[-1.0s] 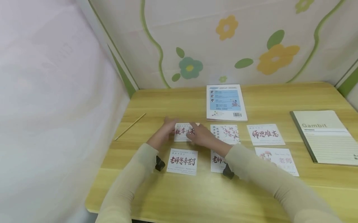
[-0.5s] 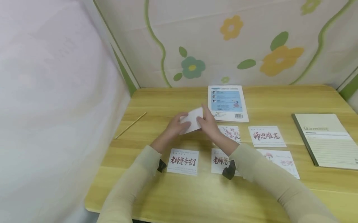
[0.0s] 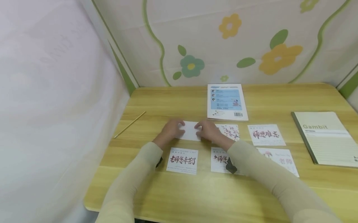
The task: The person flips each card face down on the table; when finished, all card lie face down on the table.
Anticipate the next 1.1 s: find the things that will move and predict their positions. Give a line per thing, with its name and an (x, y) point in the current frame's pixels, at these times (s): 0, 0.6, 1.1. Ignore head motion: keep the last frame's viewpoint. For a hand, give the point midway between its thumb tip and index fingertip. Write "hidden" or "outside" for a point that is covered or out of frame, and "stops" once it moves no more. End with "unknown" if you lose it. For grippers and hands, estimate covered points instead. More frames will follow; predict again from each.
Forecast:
white card with bold red calligraphy and small print: (182, 160) (182, 160) (185, 151)
left hand: (184, 128) (175, 143) (182, 131)
right hand: (196, 131) (189, 159) (188, 139)

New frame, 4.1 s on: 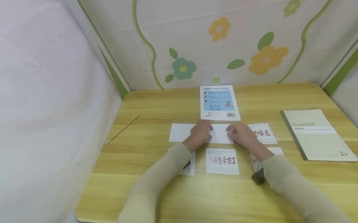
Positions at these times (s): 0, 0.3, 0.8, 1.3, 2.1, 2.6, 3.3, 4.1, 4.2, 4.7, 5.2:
white card with red lettering and small print: (222, 161) (222, 161) (221, 161) (220, 149) (221, 160) stops
white card with pink carnations: (269, 160) (269, 160) (269, 160) (269, 160) (269, 160) (269, 160) (269, 160) (269, 160) (269, 160) (270, 159) (264, 154)
left hand: (212, 134) (210, 140) (212, 147) (220, 141) (214, 162) (245, 129) (255, 122) (247, 129) (248, 130) (254, 148) (262, 148)
right hand: (228, 132) (228, 143) (222, 153) (223, 142) (228, 160) (265, 132) (259, 118) (265, 130) (265, 131) (273, 151) (265, 145)

